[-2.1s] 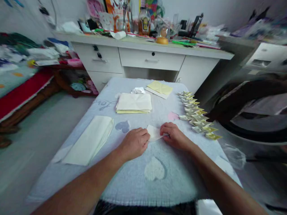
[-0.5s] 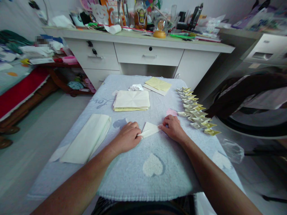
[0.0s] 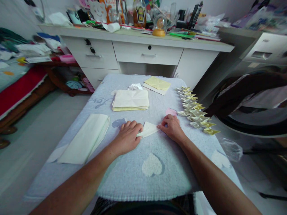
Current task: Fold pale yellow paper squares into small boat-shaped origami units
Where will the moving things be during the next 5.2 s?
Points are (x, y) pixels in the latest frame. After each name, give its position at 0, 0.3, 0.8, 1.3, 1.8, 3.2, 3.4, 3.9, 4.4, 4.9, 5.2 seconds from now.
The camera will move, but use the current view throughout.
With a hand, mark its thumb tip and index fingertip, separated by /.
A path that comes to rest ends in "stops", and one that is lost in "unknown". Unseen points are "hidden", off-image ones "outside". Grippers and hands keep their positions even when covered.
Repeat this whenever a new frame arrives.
left hand: (139, 137)/(143, 133) (138, 137)/(152, 133) (139, 136)/(152, 133) (137, 138)/(144, 126) (142, 136)/(143, 122) (144, 140)/(143, 131) (144, 131)/(140, 123) (148, 132)/(146, 125) (149, 136)/(143, 131) stops
right hand: (158, 126)/(162, 128) (159, 126)/(162, 127) (157, 128)/(155, 130) (147, 133)/(153, 130) (143, 134)/(152, 128) (152, 133)/(149, 131) (151, 130)/(152, 132) (149, 122)/(150, 127) (146, 129)/(148, 130) stops

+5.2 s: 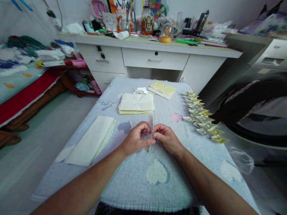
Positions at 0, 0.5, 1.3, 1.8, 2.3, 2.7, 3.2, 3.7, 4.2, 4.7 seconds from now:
pale folded origami paper: (151, 131) (151, 131) (151, 132) (151, 131) (151, 131) (151, 131) (150, 131) (154, 130) (159, 130) (152, 135)
left hand: (155, 141)/(149, 134) (155, 140)/(149, 134) (153, 137)/(148, 134) (153, 136)/(149, 134) (152, 136)/(150, 134) (152, 136)/(149, 134) (152, 136)/(150, 134) (151, 137)/(150, 136) (150, 137)/(151, 125) (149, 126)/(151, 130)
right hand: (152, 135)/(155, 135) (153, 134)/(154, 134) (154, 132)/(154, 135) (153, 133)/(154, 135) (153, 133)/(153, 135) (153, 133)/(153, 135) (152, 136)/(154, 135) (153, 134)/(154, 132) (157, 132)/(157, 130) (154, 137)/(148, 134)

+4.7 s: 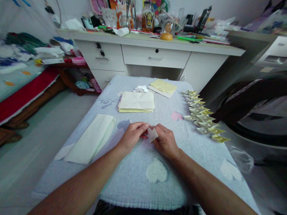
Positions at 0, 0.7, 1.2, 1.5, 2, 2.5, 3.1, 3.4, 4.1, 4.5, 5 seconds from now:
pale folded origami paper: (152, 134) (154, 137) (158, 139) (156, 140) (156, 138) (161, 131) (161, 134) (162, 134) (162, 135) (161, 135) (161, 140)
left hand: (149, 125)/(151, 129) (150, 128)/(152, 128) (152, 130)/(153, 131) (151, 131)/(150, 132) (149, 128)/(149, 131) (151, 130)/(152, 124) (152, 131)/(152, 129) (152, 134)/(153, 131) (152, 134)/(154, 132) (152, 132)/(152, 131) (153, 134)/(154, 132)
right hand: (154, 136)/(148, 132) (153, 135)/(151, 132) (155, 135)/(155, 133) (153, 135)/(154, 135) (154, 134)/(152, 131) (154, 132)/(154, 129) (154, 132)/(155, 132) (153, 132)/(155, 134) (152, 133)/(154, 130) (158, 131)/(163, 117) (156, 132)/(156, 131)

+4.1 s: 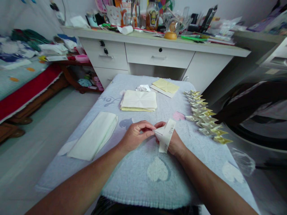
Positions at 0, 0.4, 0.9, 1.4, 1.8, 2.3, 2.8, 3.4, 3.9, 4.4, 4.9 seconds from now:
pale folded origami paper: (165, 134) (163, 134) (163, 139) (163, 141) (163, 141) (162, 142) (159, 141) (158, 141) (154, 127) (160, 124) (161, 126)
left hand: (154, 133)/(156, 132) (154, 131)/(154, 130) (155, 133)/(156, 132) (155, 133)/(156, 132) (156, 134)/(157, 132) (154, 132)/(154, 133) (155, 130)/(156, 129) (154, 129)/(153, 132) (146, 120)/(145, 121) (150, 126)/(150, 123) (153, 130)/(156, 125)
right hand: (154, 132)/(156, 129) (160, 131)/(165, 117) (158, 131)/(158, 130) (158, 132)/(158, 131) (158, 132)/(159, 131) (158, 134)/(157, 131) (158, 132)/(159, 131) (158, 135)/(158, 133) (165, 128)/(163, 127) (157, 135)/(154, 128) (158, 134)/(155, 131)

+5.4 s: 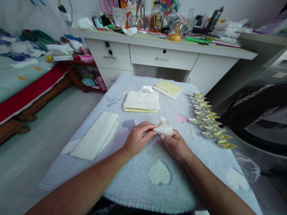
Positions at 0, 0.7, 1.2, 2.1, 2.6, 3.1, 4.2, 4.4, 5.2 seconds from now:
pale folded origami paper: (164, 128) (164, 127) (164, 129) (163, 130) (164, 130) (163, 130) (161, 133) (161, 132) (157, 135)
left hand: (156, 132)/(159, 127) (153, 126)/(153, 127) (154, 128)/(155, 128) (155, 132)/(156, 124) (154, 131)/(154, 131) (154, 131)/(154, 132) (155, 132)/(156, 131) (153, 130)/(154, 130) (154, 130)/(154, 130)
right hand: (161, 137)/(160, 132) (161, 135)/(158, 136) (161, 137)/(157, 132) (161, 137)/(158, 134) (161, 137)/(160, 133) (161, 136)/(160, 132) (163, 132)/(161, 134) (164, 133)/(167, 127) (161, 134)/(159, 136)

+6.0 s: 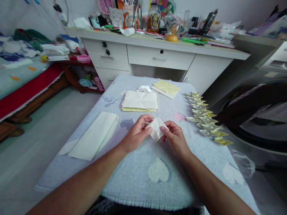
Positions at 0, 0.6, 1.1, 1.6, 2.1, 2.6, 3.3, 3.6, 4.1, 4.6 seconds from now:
pale folded origami paper: (157, 128) (157, 128) (157, 128) (159, 128) (159, 128) (156, 129) (156, 130) (155, 133) (152, 136) (152, 136)
left hand: (152, 129)/(153, 120) (152, 135)/(153, 134) (152, 136)/(154, 136) (152, 136)/(155, 138) (152, 135)/(157, 129) (154, 134)/(155, 130) (149, 123)/(154, 127) (153, 133)/(154, 127) (154, 133)/(155, 130) (155, 132)/(154, 128)
right hand: (162, 127)/(162, 130) (157, 133)/(159, 130) (156, 133)/(157, 129) (154, 135)/(154, 128) (154, 136)/(154, 130) (157, 135)/(158, 130) (160, 132)/(157, 131) (158, 132)/(157, 131) (155, 136)/(157, 135) (155, 136)/(156, 134)

